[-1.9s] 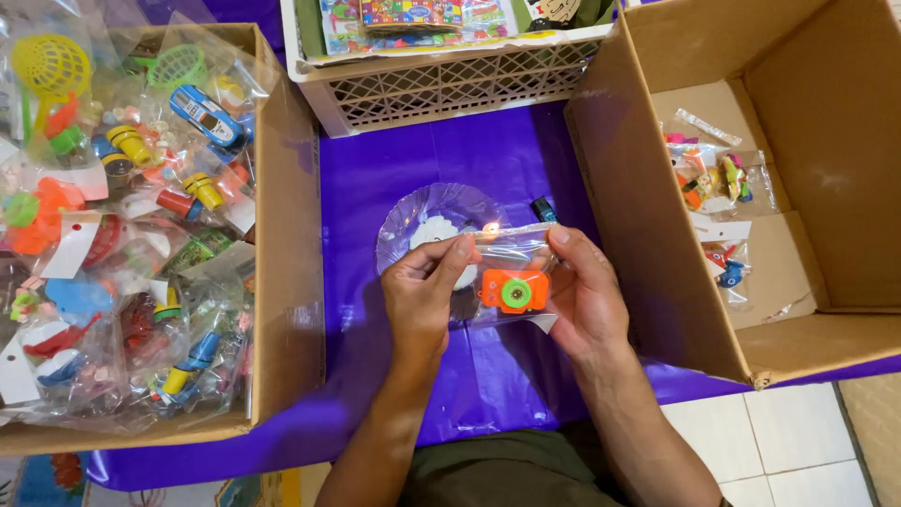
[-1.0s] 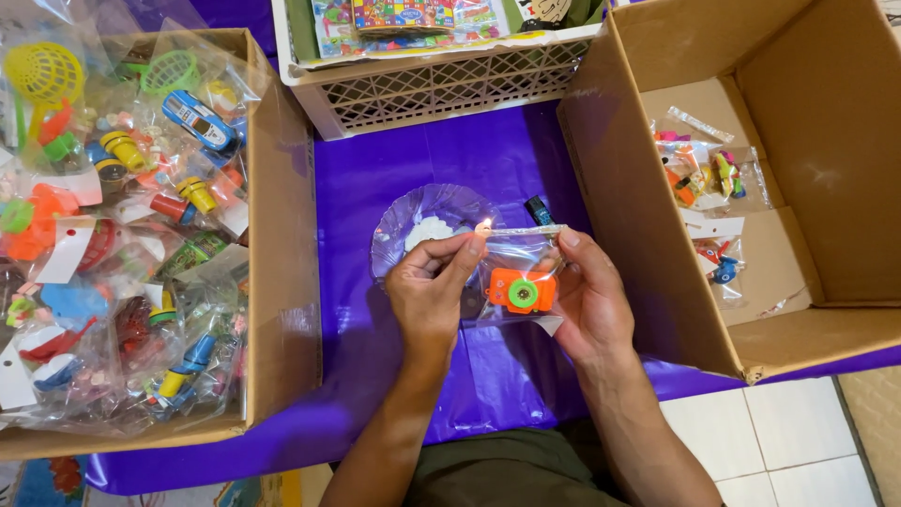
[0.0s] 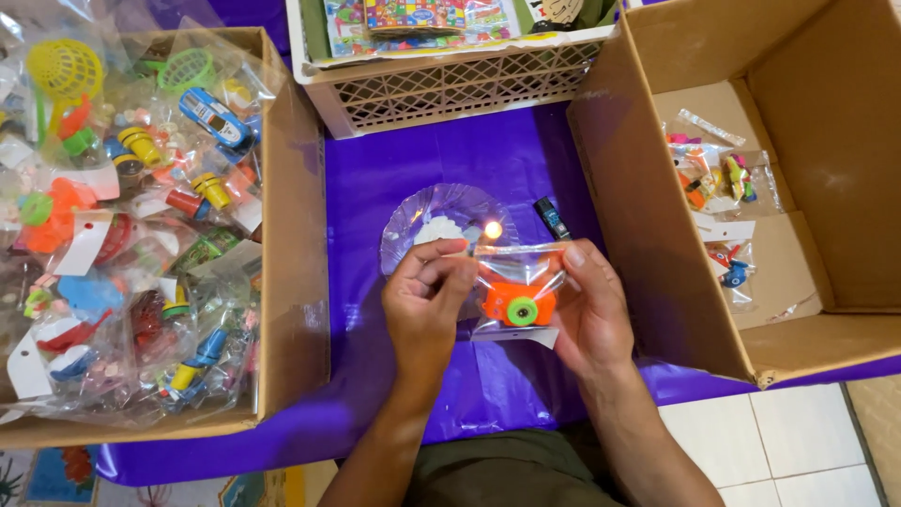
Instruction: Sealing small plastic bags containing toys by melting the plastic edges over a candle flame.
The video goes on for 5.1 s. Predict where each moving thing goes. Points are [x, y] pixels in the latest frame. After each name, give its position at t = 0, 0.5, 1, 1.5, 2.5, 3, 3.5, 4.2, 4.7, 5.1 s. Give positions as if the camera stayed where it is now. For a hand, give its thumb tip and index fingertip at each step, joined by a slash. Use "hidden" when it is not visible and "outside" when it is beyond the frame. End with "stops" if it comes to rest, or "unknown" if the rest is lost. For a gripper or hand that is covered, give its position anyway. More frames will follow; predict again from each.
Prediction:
bagged orange toy camera: [518, 300] [502, 350] [498, 360] [500, 359] [504, 354] [495, 353] [499, 359] [481, 328] [479, 323] [478, 317]
left hand: [476, 261]/[462, 244] [494, 315]/[483, 303] [490, 337]/[489, 322] [496, 344]/[500, 326] [494, 337]/[479, 297] [483, 321]/[482, 321] [485, 335]/[463, 283] [448, 307]/[416, 273] [438, 299]/[418, 275] [433, 289]/[438, 279]
right hand: [570, 249]/[559, 260] [529, 348]/[528, 316] [525, 357]/[527, 304] [510, 363]/[515, 307] [512, 330]/[515, 331] [499, 334]/[501, 331] [503, 336]/[503, 336] [526, 312]/[524, 314] [529, 299]/[527, 300] [521, 273]/[514, 276]

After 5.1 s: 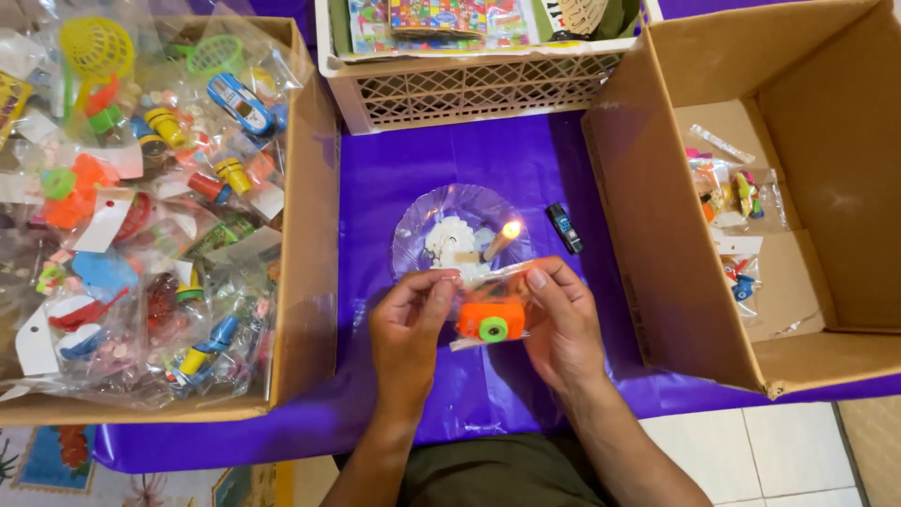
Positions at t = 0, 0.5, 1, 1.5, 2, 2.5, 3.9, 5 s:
bagged orange toy camera: [491, 314] [488, 305] [477, 299] [475, 296] [485, 288] [507, 288] [506, 284] [536, 286]
left hand: [449, 283]/[454, 275] [437, 272]/[453, 269] [434, 259]/[439, 268] [432, 255]/[437, 267] [443, 248]/[445, 259] [468, 244]/[471, 252] [464, 242]/[470, 250] [513, 239]/[501, 239]
right hand: [535, 272]/[528, 275] [534, 262]/[532, 270] [518, 245]/[517, 253] [515, 241]/[512, 251] [525, 234]/[519, 246] [554, 240]/[549, 256] [552, 234]/[546, 245] [591, 245]/[585, 261]

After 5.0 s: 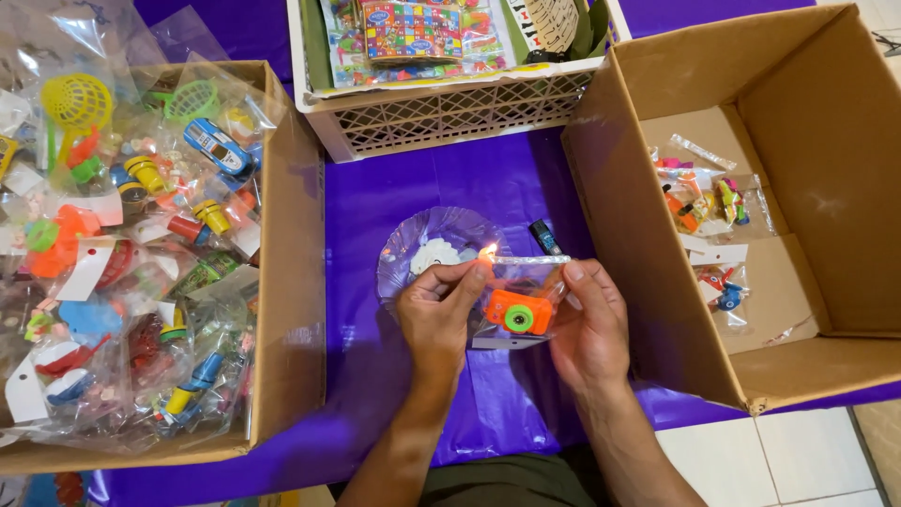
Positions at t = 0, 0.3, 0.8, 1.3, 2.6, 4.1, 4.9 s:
bagged orange toy camera: [518, 308] [522, 310] [498, 333] [487, 384] [472, 423] [510, 409] [484, 370]
left hand: [492, 264]/[481, 264] [494, 266]/[482, 265] [465, 310]/[462, 305] [472, 374]/[473, 347] [466, 409]/[460, 402] [503, 461]/[493, 348] [492, 397]/[462, 350]
right hand: [571, 266]/[566, 281] [577, 271]/[572, 287] [549, 320]/[540, 284] [517, 360]/[516, 357] [476, 410]/[473, 405] [528, 376]/[536, 400] [503, 417]/[495, 368]

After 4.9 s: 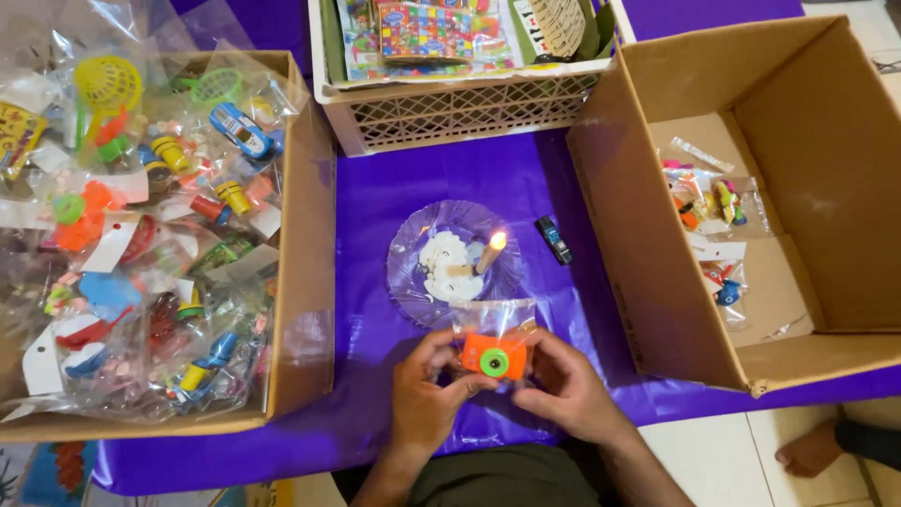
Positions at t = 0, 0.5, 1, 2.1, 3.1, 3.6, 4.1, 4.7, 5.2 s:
bagged orange toy camera: [494, 353] [495, 348] [495, 351] [482, 351] [482, 371] [483, 369] [482, 360] [487, 356] [488, 365]
left hand: [501, 381]/[472, 335] [486, 370]/[472, 339] [490, 374]/[482, 339] [483, 369]/[474, 338] [455, 347]/[467, 335] [456, 352]/[458, 346] [454, 347]/[465, 339] [465, 352]/[465, 315] [496, 386]/[487, 335]
right hand: [514, 395]/[505, 351] [506, 377]/[512, 338] [503, 379]/[517, 356] [505, 376]/[504, 372] [509, 375]/[524, 392] [512, 383]/[510, 360] [504, 367]/[504, 339] [512, 364]/[515, 359] [505, 372]/[515, 357]

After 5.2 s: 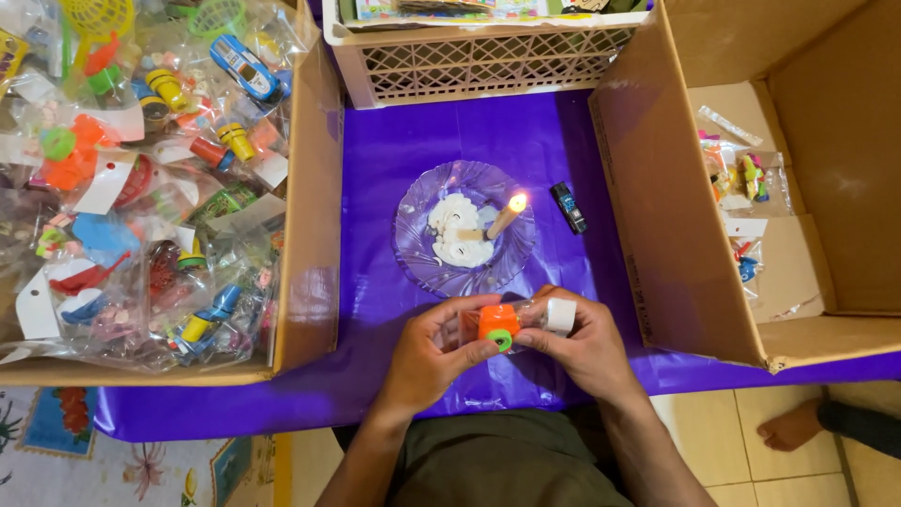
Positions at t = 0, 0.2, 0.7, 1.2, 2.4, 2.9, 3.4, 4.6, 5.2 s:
bagged orange toy camera: [498, 327] [500, 329] [502, 327] [718, 306] [781, 171] stops
bagged yellow and red toys: [222, 145] [222, 145] [222, 145] [222, 145] [222, 145] [222, 145] [209, 159] [472, 353] [471, 371]
left hand: [504, 349]/[496, 297] [504, 347]/[501, 301] [501, 341]/[498, 301] [534, 327]/[536, 276] [505, 319]/[509, 272] [121, 283]/[107, 278] [97, 310]/[56, 280] [500, 367]/[484, 320] [477, 331]/[478, 319]
right hand: [513, 335]/[523, 320] [519, 337]/[531, 327] [519, 344]/[520, 323] [787, 340]/[824, 273] [597, 378]/[582, 394] [343, 267]/[342, 245] [248, 145]/[255, 148] [525, 328]/[522, 318] [513, 344]/[504, 332]

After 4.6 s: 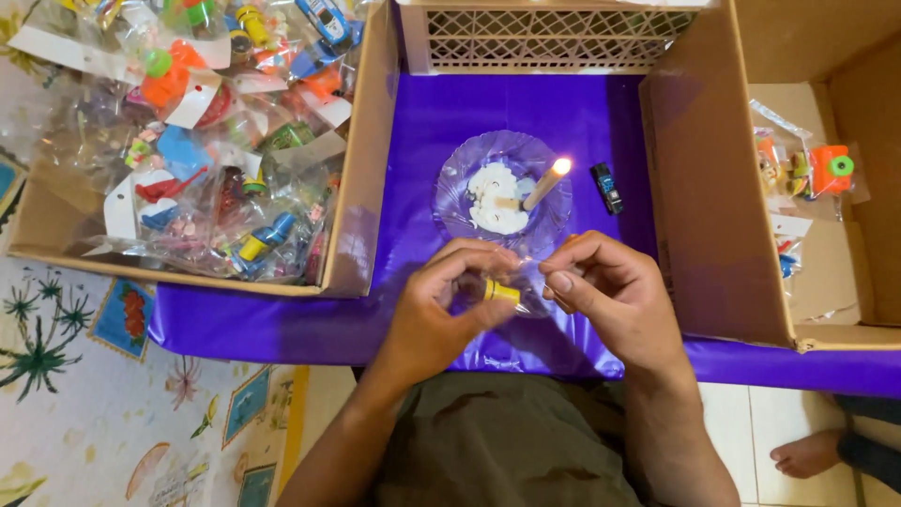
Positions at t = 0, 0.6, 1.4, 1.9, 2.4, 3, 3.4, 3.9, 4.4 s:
bagged yellow and red toys: [498, 293] [494, 312] [520, 350] [517, 341] stops
left hand: [524, 307]/[513, 267] [504, 277]/[506, 266] [512, 308]/[521, 298] [505, 304]/[514, 290] [501, 298]/[510, 296] [496, 303]/[504, 302] [491, 312]/[504, 304] [482, 320]/[512, 300] [482, 326]/[512, 303]
right hand: [551, 279]/[548, 271] [537, 295]/[529, 284] [544, 317]/[540, 306] [540, 307]/[537, 292] [536, 304]/[535, 294] [543, 305]/[541, 307] [545, 309]/[541, 308] [543, 314]/[540, 306] [538, 298]/[552, 305]

